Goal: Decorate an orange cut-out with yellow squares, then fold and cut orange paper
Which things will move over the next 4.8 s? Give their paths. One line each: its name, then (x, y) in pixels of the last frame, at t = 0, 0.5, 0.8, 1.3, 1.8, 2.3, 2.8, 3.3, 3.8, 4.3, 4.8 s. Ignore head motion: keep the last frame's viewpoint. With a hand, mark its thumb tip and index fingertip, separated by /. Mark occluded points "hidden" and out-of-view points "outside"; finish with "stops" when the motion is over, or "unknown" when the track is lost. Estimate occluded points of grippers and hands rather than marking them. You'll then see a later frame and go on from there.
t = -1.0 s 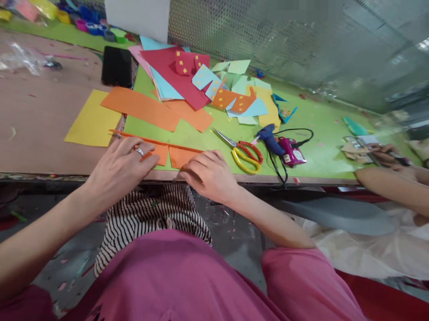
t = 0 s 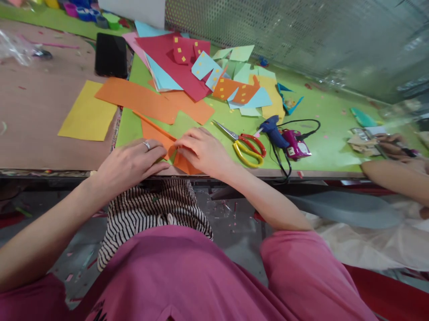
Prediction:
folded orange paper with a center slit: (170, 148) (171, 148) (171, 147) (173, 158) (171, 159) (171, 159) (169, 158) (169, 158) (171, 156) (171, 155) (173, 150)
left hand: (169, 164)/(163, 156) (161, 156)/(161, 156) (156, 154)/(163, 156) (157, 157)/(160, 157) (158, 153)/(156, 158) (152, 150)/(152, 153) (150, 156)/(153, 159) (149, 159)/(156, 157) (150, 161)/(156, 156) (157, 157)/(162, 148) (158, 145)/(152, 151)
right hand: (179, 148)/(174, 147) (177, 146)/(173, 150) (177, 147)/(173, 150) (172, 153)/(168, 154) (166, 152)/(165, 155) (167, 148)/(169, 153) (159, 149)/(162, 153) (159, 151)/(161, 151) (168, 152)/(167, 151) (167, 147)/(168, 151) (179, 142)/(176, 143)

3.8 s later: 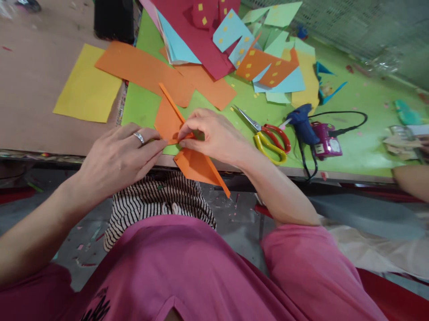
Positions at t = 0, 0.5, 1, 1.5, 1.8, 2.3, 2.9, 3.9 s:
folded orange paper with a center slit: (182, 146) (183, 145) (185, 140) (185, 142) (185, 143) (185, 140) stops
left hand: (159, 151)/(165, 145) (167, 147)/(173, 136) (168, 133)/(161, 139) (167, 134)/(162, 138) (176, 139)/(173, 144) (177, 143)/(176, 143) (174, 142)/(169, 147) (169, 142)/(175, 133)
right hand: (179, 141)/(178, 139) (178, 135)/(179, 140) (193, 130)/(189, 132) (188, 134)/(186, 137) (192, 134)/(185, 136) (194, 133)/(181, 133) (180, 128)/(181, 132) (191, 124)/(183, 126)

